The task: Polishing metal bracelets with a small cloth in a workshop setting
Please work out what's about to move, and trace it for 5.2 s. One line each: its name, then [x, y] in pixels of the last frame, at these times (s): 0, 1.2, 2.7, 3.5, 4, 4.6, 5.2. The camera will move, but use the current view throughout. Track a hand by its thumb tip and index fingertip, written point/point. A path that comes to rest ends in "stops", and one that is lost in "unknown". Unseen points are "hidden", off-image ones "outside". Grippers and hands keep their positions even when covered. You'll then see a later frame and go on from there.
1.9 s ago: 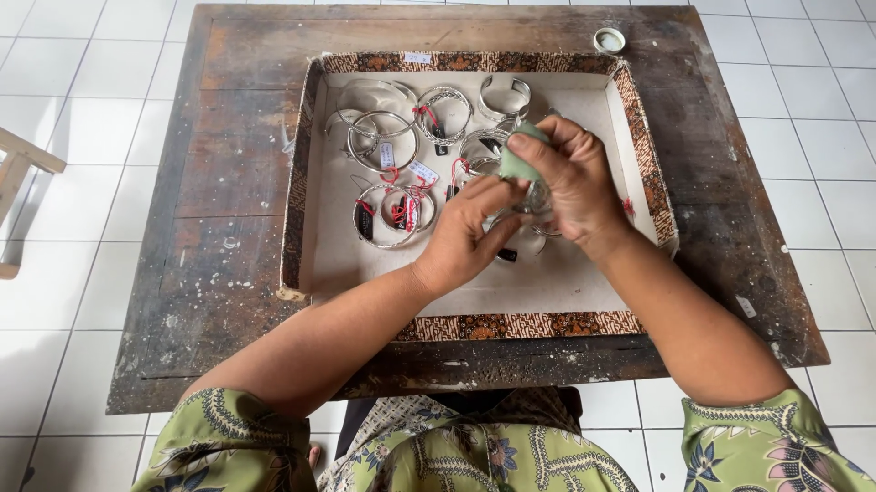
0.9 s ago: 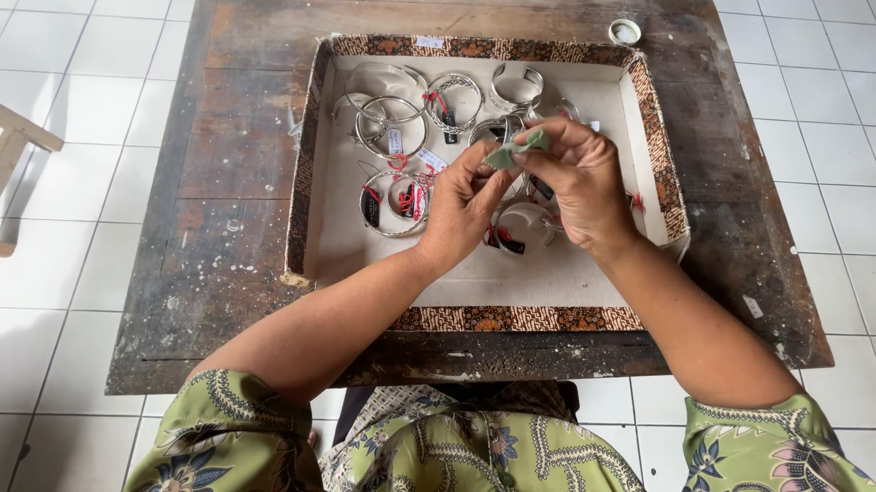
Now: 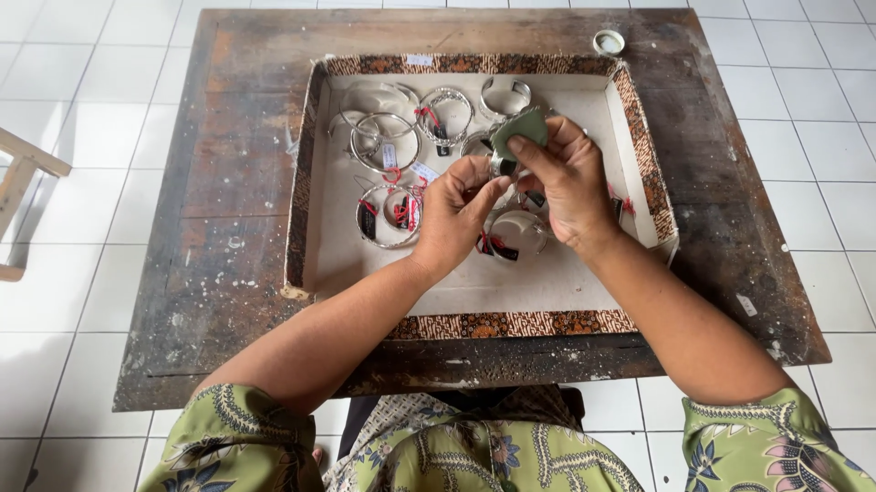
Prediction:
small green polishing cloth: [520, 133] [496, 159] [506, 140] [522, 164] [518, 204] [537, 169] [533, 183]
shiny silver cuff bracelet: [504, 159] [503, 146] [501, 170] [506, 179] [496, 215] [510, 192] [498, 210]
left hand: [507, 179]/[506, 172] [502, 182]/[501, 177] [509, 182]/[509, 171] [525, 192]/[523, 192] [527, 206]/[526, 204] [527, 207]/[520, 207] [525, 208]/[518, 209]
right hand: [508, 135]/[527, 136] [496, 156]/[525, 148] [507, 141]/[529, 139] [519, 177]/[516, 166] [522, 214]/[522, 195] [533, 198]/[537, 170] [527, 203]/[528, 162]

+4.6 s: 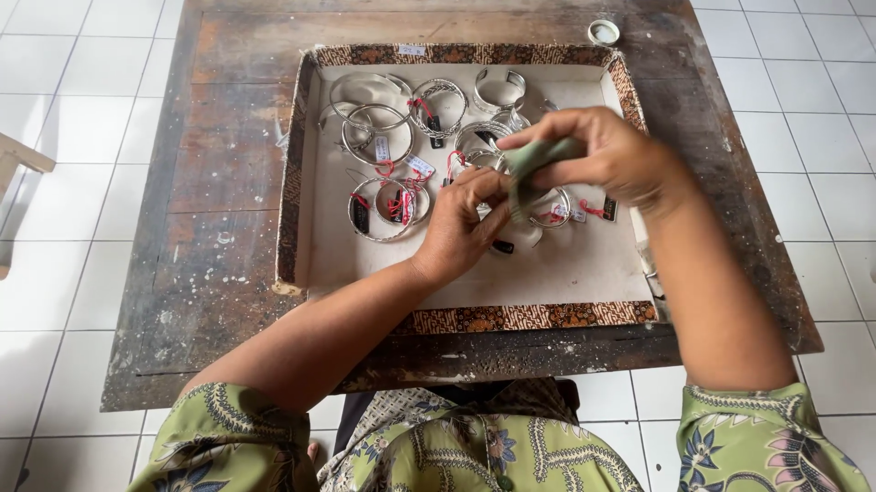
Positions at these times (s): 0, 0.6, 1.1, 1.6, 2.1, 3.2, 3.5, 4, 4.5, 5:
small green polishing cloth: [531, 161] [527, 176] [519, 180] [530, 159] [560, 155] [511, 181] [512, 188] [502, 198] [501, 194] [512, 174]
shiny silver cuff bracelet: [504, 184] [492, 203] [499, 196] [506, 190] [534, 181] [521, 157] [519, 163] [515, 168] [513, 169] [496, 172]
left hand: [521, 200]/[515, 200] [520, 201]/[513, 202] [515, 205]/[504, 203] [518, 202]/[512, 198] [520, 197]/[525, 191] [503, 173]/[510, 173] [505, 177]/[507, 181] [504, 178]/[504, 185] [499, 178]/[502, 185] [497, 181]/[500, 186]
right hand: [527, 190]/[531, 162] [521, 196]/[522, 154] [516, 201]/[518, 161] [525, 190]/[526, 152] [565, 161]/[554, 146] [506, 194]/[517, 138] [503, 196]/[510, 152] [502, 199]/[506, 155] stops

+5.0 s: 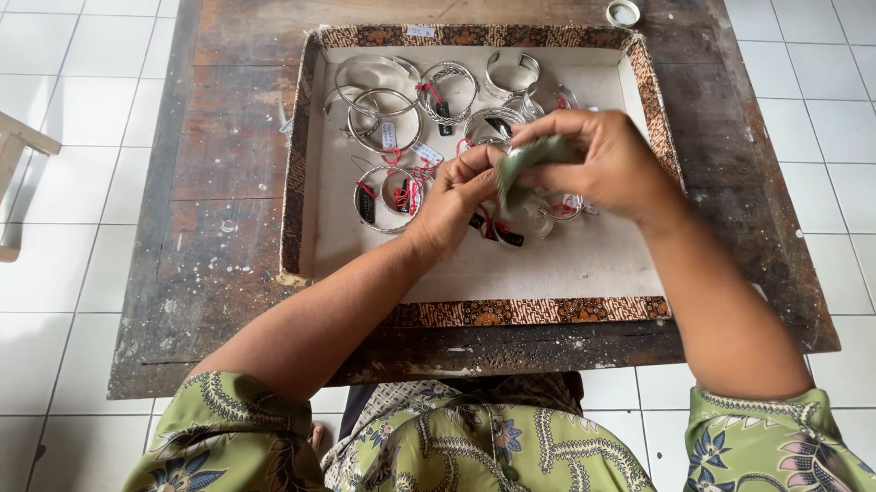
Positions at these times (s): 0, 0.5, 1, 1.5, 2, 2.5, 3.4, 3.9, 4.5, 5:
small green polishing cloth: [527, 163] [537, 158] [544, 157] [535, 161] [554, 134] [540, 121] [512, 143] [518, 161] [526, 150] [536, 120]
shiny silver cuff bracelet: [509, 160] [511, 164] [513, 160] [518, 159] [522, 158] [528, 172] [523, 150] [519, 137] [523, 130] [522, 162]
left hand: [511, 170]/[513, 175] [512, 172]/[515, 177] [514, 174]/[516, 177] [514, 174]/[514, 178] [520, 170]/[521, 176] [532, 179]/[530, 166] [523, 179]/[520, 170] [522, 175]/[516, 170] [525, 172]/[516, 158] [540, 190]/[503, 115]
right hand: [520, 186]/[517, 147] [528, 179]/[521, 148] [532, 178]/[520, 153] [523, 187]/[516, 163] [533, 154]/[531, 118] [526, 134]/[527, 100] [517, 142]/[516, 107] [509, 154]/[503, 107] [525, 138]/[511, 103] [535, 120]/[526, 104]

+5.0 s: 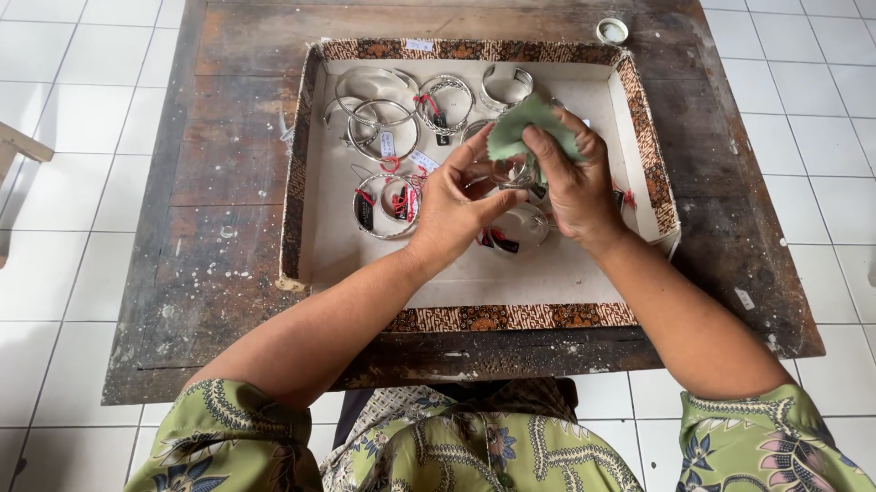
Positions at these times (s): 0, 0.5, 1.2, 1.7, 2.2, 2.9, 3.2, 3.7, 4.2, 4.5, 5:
small green polishing cloth: [530, 131] [518, 173] [515, 168] [503, 178] [506, 173] [512, 167] [503, 182] [501, 183] [506, 169] [515, 165] [507, 194]
shiny silver cuff bracelet: [516, 171] [508, 155] [515, 194] [518, 176] [524, 184] [527, 182] [535, 167] [536, 169] [525, 172] [532, 182] [545, 177]
left hand: [533, 198]/[497, 126] [522, 198]/[493, 132] [530, 199]/[503, 124] [521, 198]/[513, 119] [530, 209]/[513, 140] [536, 215]/[524, 136] [527, 208]/[539, 138] [516, 207]/[536, 138] [526, 197]/[517, 154] [536, 212]/[523, 146] [514, 210]/[551, 151]
right hand: [529, 131]/[520, 116] [511, 169]/[506, 133] [507, 168]/[516, 148] [514, 170]/[516, 148] [523, 165]/[521, 139] [536, 169]/[518, 134] [514, 191]/[498, 149] [506, 181]/[506, 160] [534, 161]/[514, 137] [533, 171]/[517, 137] [502, 192]/[498, 148]

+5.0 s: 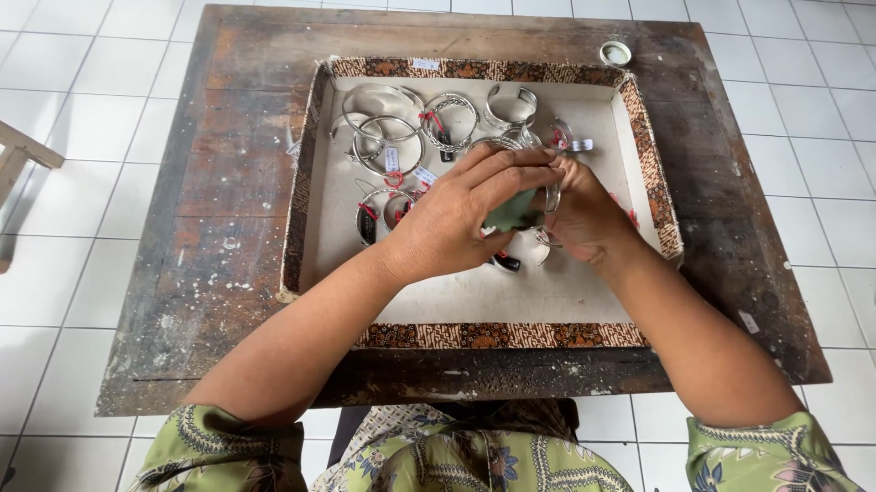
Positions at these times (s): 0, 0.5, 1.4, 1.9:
small green polishing cloth: [513, 210] [511, 187] [505, 201] [509, 184]
shiny silver cuff bracelet: [552, 195] [538, 202] [543, 188] [546, 172]
left hand: [520, 227]/[558, 171] [532, 232]/[530, 157] [527, 223]/[553, 160] [526, 228]/[544, 147]
right hand: [509, 209]/[505, 165] [529, 180]/[522, 152] [510, 201]/[504, 172] [520, 181]/[530, 150]

